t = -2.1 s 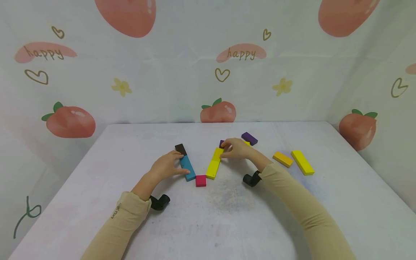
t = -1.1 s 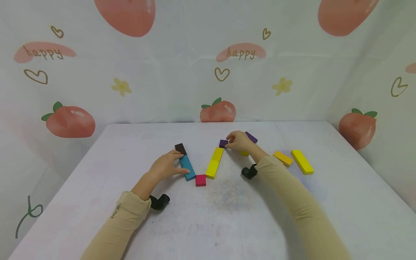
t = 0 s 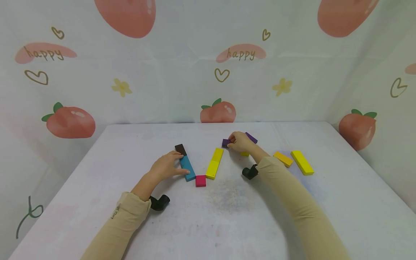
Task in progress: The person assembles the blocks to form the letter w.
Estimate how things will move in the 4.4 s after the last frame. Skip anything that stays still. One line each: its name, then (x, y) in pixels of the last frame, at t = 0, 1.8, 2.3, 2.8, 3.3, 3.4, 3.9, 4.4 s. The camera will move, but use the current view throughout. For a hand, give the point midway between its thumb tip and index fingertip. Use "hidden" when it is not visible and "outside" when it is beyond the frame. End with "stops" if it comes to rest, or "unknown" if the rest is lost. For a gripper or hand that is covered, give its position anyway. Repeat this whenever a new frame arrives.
right hand: (227, 143) (228, 148) (228, 147) (237, 142) (244, 144) (244, 146) stops

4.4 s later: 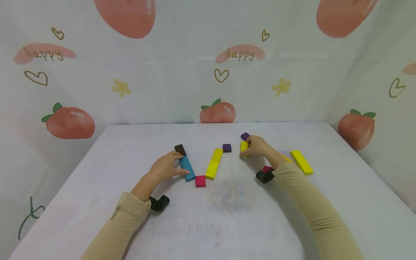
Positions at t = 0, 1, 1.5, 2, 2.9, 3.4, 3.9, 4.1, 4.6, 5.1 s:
short yellow block: (244, 148) (240, 152) (239, 154) stops
right hand: (243, 149) (237, 154) (237, 155) (236, 157) (236, 157) (236, 157) (236, 157) (237, 156) (243, 150) (252, 143)

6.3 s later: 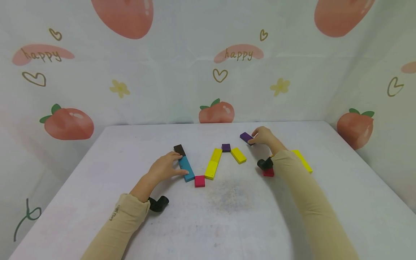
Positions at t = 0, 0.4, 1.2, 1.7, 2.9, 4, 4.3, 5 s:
purple rectangular block: (247, 138) (247, 138) (248, 139) (248, 145) (249, 163) (250, 167) stops
right hand: (250, 140) (250, 140) (251, 142) (251, 149) (252, 167) (252, 172) stops

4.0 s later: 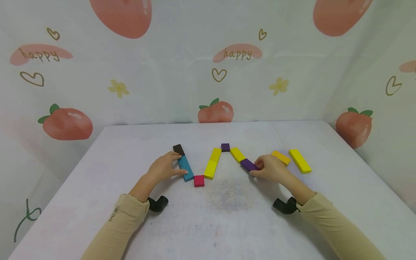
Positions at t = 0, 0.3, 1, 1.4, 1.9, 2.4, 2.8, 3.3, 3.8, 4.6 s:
right hand: (252, 171) (251, 172) (250, 171) (250, 173) (249, 172) (257, 164) (263, 164) (267, 171) (268, 173) (264, 178)

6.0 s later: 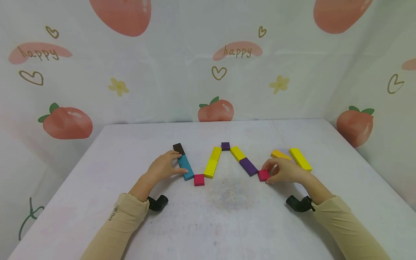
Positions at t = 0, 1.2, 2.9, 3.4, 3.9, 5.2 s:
long yellow block: (300, 160) (300, 160) (300, 160) (300, 159) (299, 155) (269, 154)
right hand: (263, 178) (267, 178) (300, 159) (301, 159) (299, 154) (268, 155)

